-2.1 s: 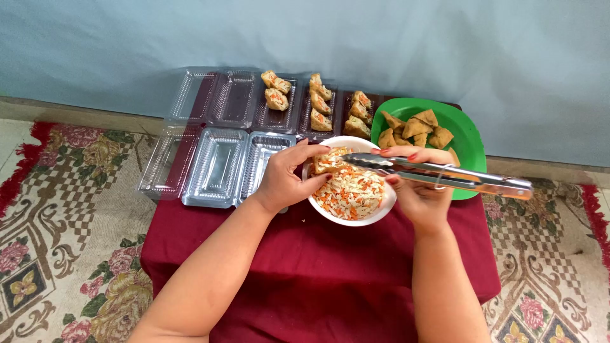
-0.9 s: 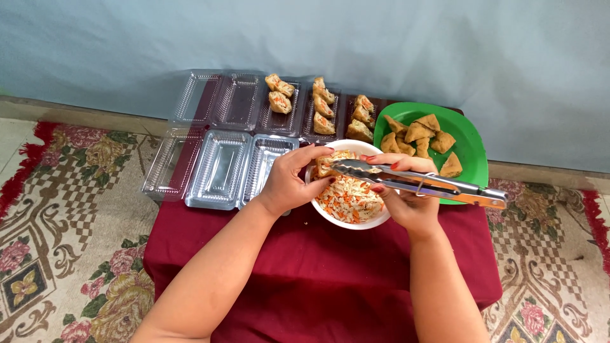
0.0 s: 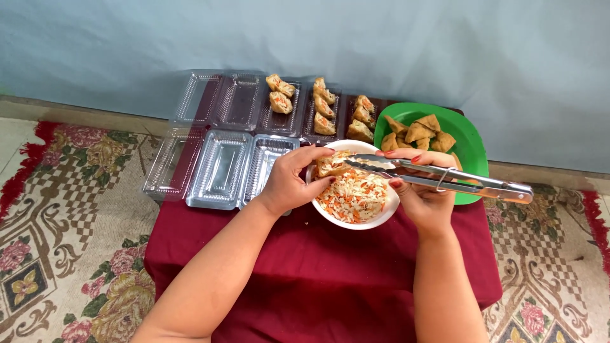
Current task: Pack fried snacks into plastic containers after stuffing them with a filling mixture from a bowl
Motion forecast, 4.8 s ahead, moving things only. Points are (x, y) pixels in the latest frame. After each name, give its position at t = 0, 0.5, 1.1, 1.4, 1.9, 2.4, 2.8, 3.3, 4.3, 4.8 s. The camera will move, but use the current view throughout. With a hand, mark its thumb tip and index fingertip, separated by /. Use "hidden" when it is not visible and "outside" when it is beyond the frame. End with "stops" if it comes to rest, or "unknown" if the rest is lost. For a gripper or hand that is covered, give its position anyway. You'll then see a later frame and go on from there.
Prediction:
metal tongs: (438, 178) (450, 176) (445, 174) (428, 182) (435, 180) (434, 178) (423, 181) (426, 180) (454, 196) (454, 201)
stuffed fried tofu piece: (332, 166) (331, 167) (333, 168) (332, 171) (331, 167) (333, 167) (330, 170) (329, 168) (330, 174) (327, 180)
left hand: (334, 178)/(332, 153) (332, 177)/(335, 158) (333, 178)/(332, 166) (333, 181)/(336, 166) (334, 180)/(329, 162) (333, 181)/(331, 159) (333, 181)/(332, 161) (333, 180)/(334, 158) (328, 183)/(322, 171) (328, 192)/(326, 170)
right hand: (389, 178)/(417, 162) (402, 175)/(431, 157) (396, 178)/(424, 161) (378, 183)/(404, 167) (384, 182)/(411, 167) (386, 181)/(411, 167) (378, 183)/(399, 168) (379, 184)/(401, 168) (430, 195)/(452, 185) (430, 198)/(451, 188)

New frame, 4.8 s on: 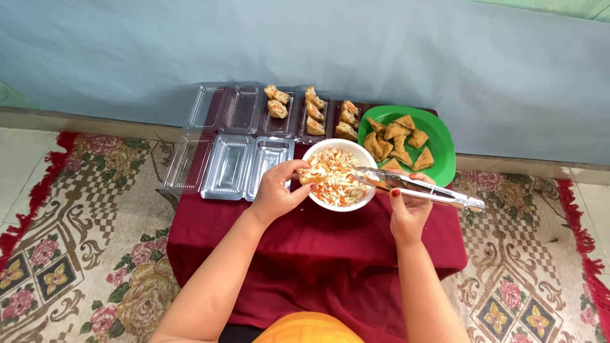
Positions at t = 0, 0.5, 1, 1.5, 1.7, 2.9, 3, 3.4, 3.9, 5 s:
metal tongs: (417, 189) (410, 186) (399, 183) (400, 186) (394, 189) (421, 190) (422, 189) (418, 191) stops
stuffed fried tofu piece: (311, 175) (312, 172) (314, 169) (314, 172) (314, 174) (258, 143) (262, 147) (269, 154) (257, 130) (273, 123)
left hand: (313, 186)/(309, 167) (315, 181)/(314, 173) (315, 185)/(312, 158) (315, 186)/(313, 168) (316, 185)/(315, 173) (257, 157)/(261, 128) (258, 159)/(268, 130) (261, 164)/(272, 141) (251, 141)/(257, 123) (261, 130)/(273, 117)
right hand: (397, 187)/(416, 178) (378, 189)/(400, 176) (366, 184)/(386, 172) (364, 187)/(385, 173) (357, 189)/(376, 176) (397, 185)/(416, 177) (398, 186)/(416, 178) (395, 187)/(413, 180) (395, 188)/(415, 180) (388, 194)/(408, 179)

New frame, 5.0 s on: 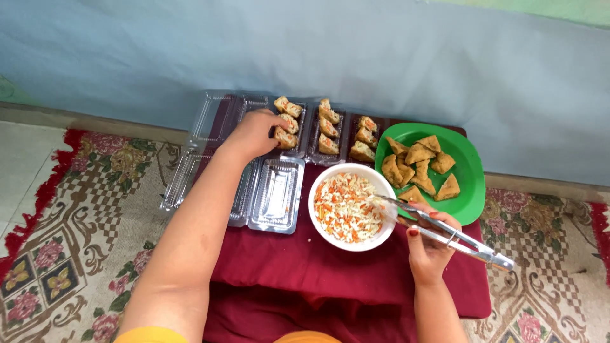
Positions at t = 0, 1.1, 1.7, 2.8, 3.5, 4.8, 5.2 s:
stuffed fried tofu piece: (285, 139) hidden (280, 137) (284, 140) (281, 140) (347, 196) (347, 196)
left hand: (272, 143)/(285, 129) (294, 141)/(295, 140) (336, 175)/(329, 177) (275, 142)/(278, 138) (265, 141)/(281, 131) (289, 142)/(273, 135) (291, 140)/(278, 137)
right hand: (409, 229)/(434, 216) (406, 230)/(432, 217) (408, 231)/(435, 217) (410, 230)/(434, 216) (410, 231)/(434, 217) (425, 227)/(447, 219) (422, 229)/(442, 219)

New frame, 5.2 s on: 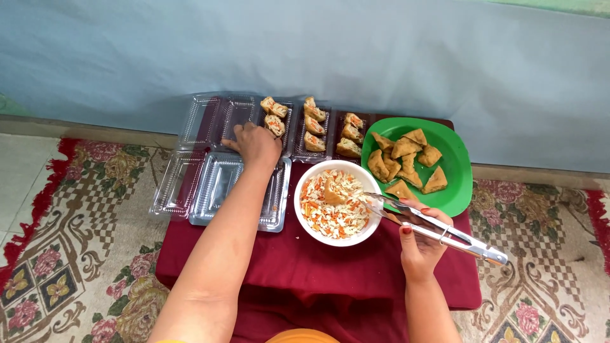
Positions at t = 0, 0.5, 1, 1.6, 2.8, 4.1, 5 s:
metal tongs: (435, 228) (435, 229) (431, 227) (425, 232) (388, 247) (397, 242) (395, 223)
stuffed fried tofu piece: (334, 195) (334, 195) (333, 192) (320, 190) (311, 197) (315, 199) (307, 186)
left hand: (280, 142)/(268, 138) (283, 147)/(282, 146) (321, 202)/(331, 178) (320, 201)/(317, 183) (319, 205)/(315, 187) (319, 210)/(316, 189) (308, 197)/(302, 175)
right hand: (407, 225)/(428, 215) (406, 225)/(428, 214) (403, 222)/(424, 212) (387, 227)/(412, 216) (348, 230)/(369, 225) (356, 232)/(378, 224) (362, 224)/(379, 207)

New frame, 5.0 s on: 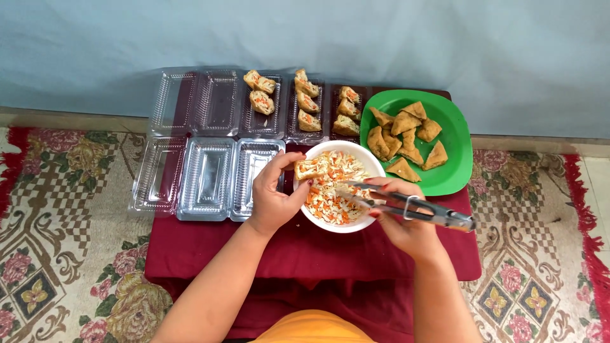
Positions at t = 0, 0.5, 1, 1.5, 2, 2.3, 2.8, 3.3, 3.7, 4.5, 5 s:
metal tongs: (406, 205) (414, 211) (411, 209) (417, 205) (402, 201) (412, 209) (411, 215) (422, 211) (419, 214) (394, 217) (394, 213)
stuffed fried tofu piece: (309, 171) (311, 174) (314, 179) (316, 179) (314, 182) (314, 183) (314, 181) (317, 184) (317, 183) (310, 183) (310, 185)
left hand: (309, 181)/(302, 159) (311, 183)/(306, 163) (319, 191)/(313, 166) (322, 193)/(314, 165) (324, 193)/(314, 167) (321, 193)/(311, 166) (321, 194)/(312, 164) (321, 194)/(315, 171) stops
right hand: (370, 207)/(388, 189) (371, 206)/(390, 196) (363, 207)/(388, 194) (377, 204)/(400, 187) (360, 204)/(384, 182) (366, 207)/(391, 186) (367, 207)/(390, 193) (372, 206)/(395, 192) (371, 210)/(394, 197) (348, 212)/(368, 201) (350, 209)/(370, 196)

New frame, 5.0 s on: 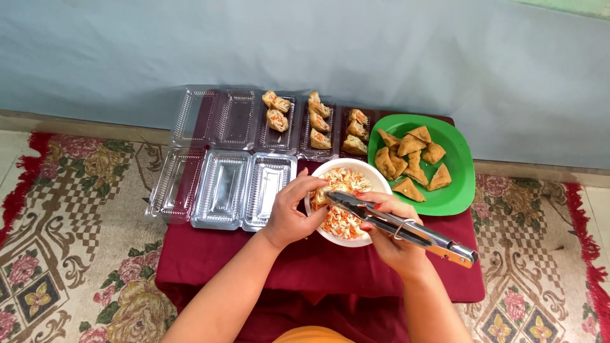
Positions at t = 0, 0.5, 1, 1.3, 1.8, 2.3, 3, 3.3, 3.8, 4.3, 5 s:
metal tongs: (400, 228) (420, 229) (458, 232) (454, 233) (454, 232) (449, 231) (495, 214) (487, 221) (478, 212) (491, 204) (490, 177)
stuffed fried tofu piece: (320, 198) (328, 198) (297, 169) (272, 136) stops
plain fried tofu triangle: (439, 178) (439, 178) (439, 178) (439, 178) (439, 178) (439, 178) (439, 178) (439, 178) (439, 178) (435, 174) (377, 189)
left hand: (329, 206)/(327, 185) (331, 208)/(329, 190) (289, 183)/(293, 159) (263, 148)/(271, 125) (264, 142)/(275, 123) (264, 140)/(273, 121) (314, 235)/(312, 229) (314, 238)/(317, 232) (317, 233)/(320, 229) (317, 227)/(318, 224) (335, 207)/(342, 180)
right hand: (358, 222)/(377, 210) (375, 221)/(396, 211) (417, 230)/(446, 212) (414, 232)/(442, 213) (413, 233)/(441, 214) (410, 234)/(437, 214) (464, 206)/(488, 200) (457, 205)/(484, 203) (442, 199)/(469, 195) (469, 191)/(493, 194) (453, 186)/(470, 166)

